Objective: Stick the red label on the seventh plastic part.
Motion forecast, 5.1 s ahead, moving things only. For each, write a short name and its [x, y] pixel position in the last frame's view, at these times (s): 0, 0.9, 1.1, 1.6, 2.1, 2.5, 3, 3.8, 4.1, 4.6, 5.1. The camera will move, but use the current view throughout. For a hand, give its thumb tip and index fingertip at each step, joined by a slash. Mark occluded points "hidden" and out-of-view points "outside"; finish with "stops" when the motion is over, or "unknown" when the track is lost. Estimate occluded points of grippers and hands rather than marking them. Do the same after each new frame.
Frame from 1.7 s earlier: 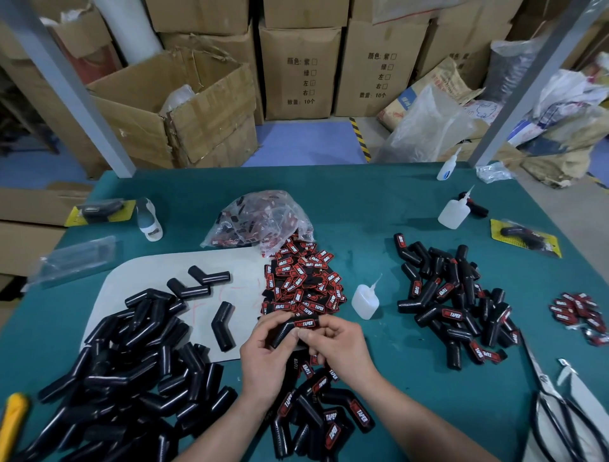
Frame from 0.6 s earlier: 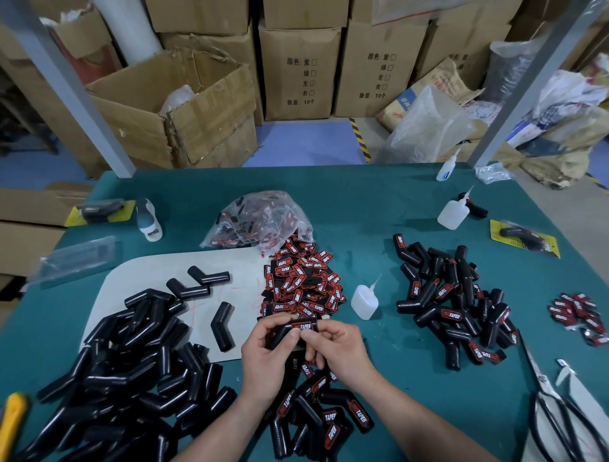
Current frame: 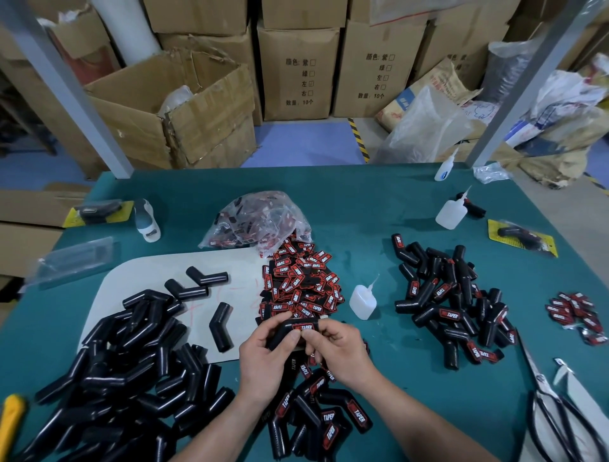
left hand: [295, 333]/[289, 314] [296, 341]/[291, 318] [295, 337]/[292, 318] [296, 342]/[295, 324] [294, 337]/[293, 323] [295, 334]/[290, 325] [293, 336]/[291, 325] [300, 339]/[302, 328] [298, 337]/[300, 326] [295, 336]/[298, 326] [301, 344]/[289, 314]
right hand: [304, 327]/[306, 340] [305, 329]/[305, 338] [303, 331]/[301, 337] [303, 334]/[300, 334] [303, 334]/[297, 338] [305, 332]/[299, 337] [308, 332]/[304, 349] [311, 328]/[325, 357] [319, 320]/[322, 363] [312, 321]/[317, 358] [300, 330]/[307, 348]

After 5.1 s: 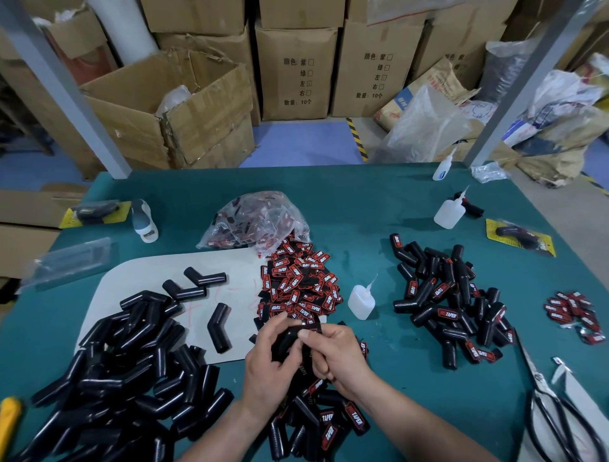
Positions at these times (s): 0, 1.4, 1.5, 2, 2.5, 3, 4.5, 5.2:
black angled plastic part with red label: [292, 333] [295, 335] [295, 334] [281, 321] [296, 331] [294, 338] [293, 335] [298, 338]
left hand: [299, 344]/[287, 314] [301, 344]/[304, 322] [300, 345]/[304, 319] [282, 328]/[287, 312] [293, 339]/[294, 318] [294, 339]/[299, 330] [301, 342]/[300, 324] [302, 346]/[302, 327]
right hand: [299, 331]/[305, 348] [298, 332]/[306, 345] [302, 331]/[308, 344] [306, 321]/[299, 330] [301, 335]/[305, 344] [296, 344]/[311, 363] [301, 336]/[300, 346] [301, 340]/[301, 345]

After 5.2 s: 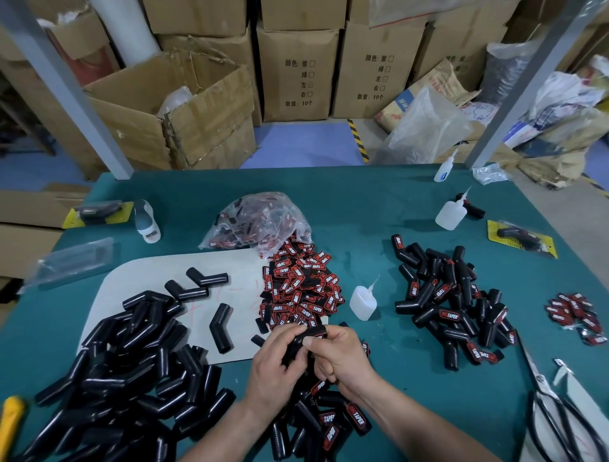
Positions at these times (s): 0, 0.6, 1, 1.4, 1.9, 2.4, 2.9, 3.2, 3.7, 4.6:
black angled plastic part with red label: [300, 338] [301, 338] [299, 339] [299, 338] [296, 332] [293, 331] [296, 341] [307, 373] stops
black angled plastic part: [219, 328] [219, 328] [219, 328] [219, 328] [219, 328] [219, 328] [219, 328] [219, 328] [219, 334] [325, 334]
left hand: [304, 346]/[304, 327] [304, 346]/[305, 325] [305, 344]/[306, 325] [306, 343]/[308, 324] [300, 339]/[306, 317] [287, 328]/[296, 323] [286, 334]/[302, 328] [275, 328]/[287, 325] [283, 345]/[290, 344] [320, 385]/[322, 354]
right hand: [303, 341]/[303, 346] [302, 339]/[306, 347] [309, 328]/[322, 354] [309, 328]/[316, 353] [309, 326]/[314, 342] [303, 329]/[303, 337] [314, 319]/[319, 330] [298, 351]/[304, 351] [233, 320]/[204, 319] [322, 339]/[323, 323]

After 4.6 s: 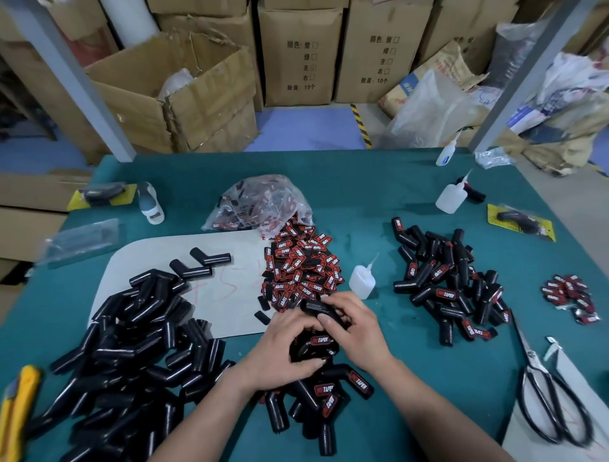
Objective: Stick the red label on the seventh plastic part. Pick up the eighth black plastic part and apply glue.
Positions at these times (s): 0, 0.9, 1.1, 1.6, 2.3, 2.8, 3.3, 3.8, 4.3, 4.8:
black angled plastic part: [324, 311] [293, 309] [284, 298] [286, 301] [287, 304] [287, 300] [291, 301] [295, 303] stops
white needle-tip glue bottle: [362, 281] [362, 281] [362, 281] [352, 286] [349, 288] [369, 284] [372, 284] [379, 298] stops
left hand: [320, 358]/[321, 330] [300, 315]/[300, 296] [286, 303]/[283, 292] [280, 301]/[268, 288] [294, 311]/[290, 292] [294, 308]/[287, 289] [295, 308]/[289, 288] [301, 313]/[295, 292] stops
right hand: [322, 315]/[323, 300] [341, 308]/[341, 290] [352, 295]/[375, 269] [350, 292]/[370, 271] [342, 295]/[346, 283] [366, 285]/[367, 284] [367, 284]/[366, 283] [377, 294]/[383, 301] [372, 296]/[380, 301] [372, 296]/[380, 301]

